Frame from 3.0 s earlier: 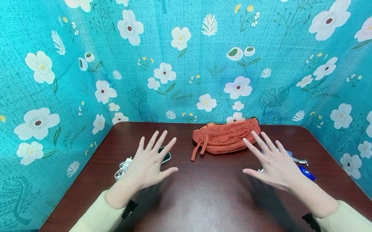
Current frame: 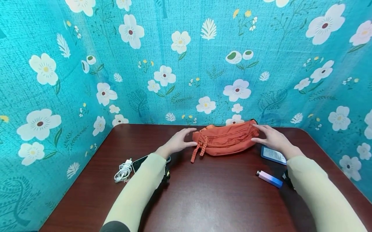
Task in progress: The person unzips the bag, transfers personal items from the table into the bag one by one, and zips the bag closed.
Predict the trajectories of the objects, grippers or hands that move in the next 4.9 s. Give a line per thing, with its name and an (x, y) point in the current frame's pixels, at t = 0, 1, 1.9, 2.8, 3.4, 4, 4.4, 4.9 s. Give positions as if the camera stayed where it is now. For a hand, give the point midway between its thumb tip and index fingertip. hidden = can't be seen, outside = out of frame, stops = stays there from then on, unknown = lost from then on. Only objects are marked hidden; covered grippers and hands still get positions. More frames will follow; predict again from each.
orange zippered waist bag: (227, 139) (226, 140) (226, 142) (225, 147) (223, 156) (218, 161) (214, 162) (213, 162)
left hand: (200, 137) (204, 139) (203, 141) (200, 145) (196, 155) (191, 163) (189, 170) (191, 176)
right hand: (256, 132) (252, 136) (254, 139) (256, 143) (254, 149) (248, 151) (242, 147) (236, 143)

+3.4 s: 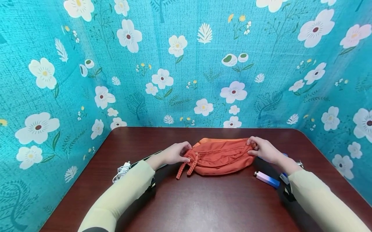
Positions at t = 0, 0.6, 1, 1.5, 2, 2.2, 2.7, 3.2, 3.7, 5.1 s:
orange zippered waist bag: (220, 157) (215, 161) (212, 162) stops
left hand: (194, 156) (189, 164) (188, 171) (189, 177) (191, 186) (192, 186) (190, 185) stops
right hand: (251, 149) (245, 151) (239, 148) (233, 144) (228, 143) (226, 143) (228, 142) (235, 144) (224, 162) (209, 177)

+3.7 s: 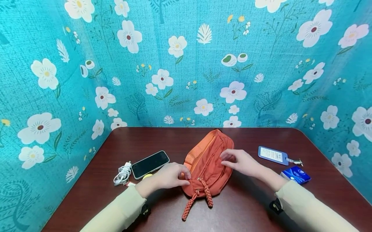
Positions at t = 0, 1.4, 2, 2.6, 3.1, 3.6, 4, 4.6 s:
right hand: (224, 161) (209, 176) (208, 181) (211, 176) (213, 171) (216, 169) (219, 159) (222, 145)

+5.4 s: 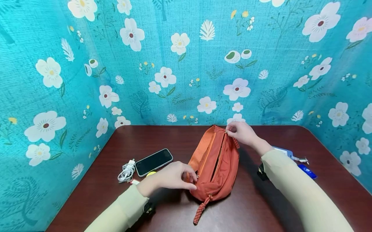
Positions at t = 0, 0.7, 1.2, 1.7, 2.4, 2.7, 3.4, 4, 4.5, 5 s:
left hand: (199, 185) (215, 160) (216, 164) (215, 166) (211, 164) (210, 161) (210, 158) (210, 157) (209, 157) (203, 154)
right hand: (230, 132) (227, 133) (228, 134) (227, 134) (227, 134) (227, 134) (227, 135) (226, 154) (225, 157) (232, 156)

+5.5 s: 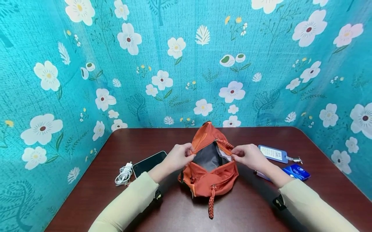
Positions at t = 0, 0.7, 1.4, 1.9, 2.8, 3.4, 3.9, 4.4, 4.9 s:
pink and blue lighter: (263, 175) (263, 175) (263, 175) (263, 175) (266, 176) (266, 175) (261, 167) (249, 155) (231, 152)
right hand: (235, 156) (228, 157) (255, 160) (268, 171) (266, 177) (265, 177) (261, 170) (250, 159) (231, 155)

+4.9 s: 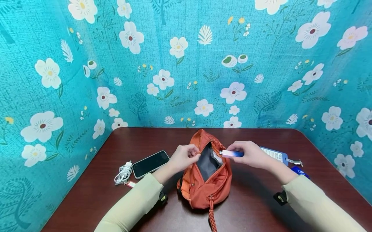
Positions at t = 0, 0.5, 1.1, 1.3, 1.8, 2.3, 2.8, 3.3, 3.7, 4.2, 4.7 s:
pink and blue lighter: (231, 153) (220, 157) (213, 160) (211, 162) (210, 163) stops
blue tissue pack: (300, 173) (300, 173) (300, 173) (300, 173) (300, 173) (300, 173) (300, 173) (300, 173) (300, 173) (300, 173) (292, 176)
right hand: (232, 156) (221, 159) (214, 162) (212, 164) (211, 165) (223, 159) (252, 159) (280, 167) (288, 178) (294, 180) (293, 179)

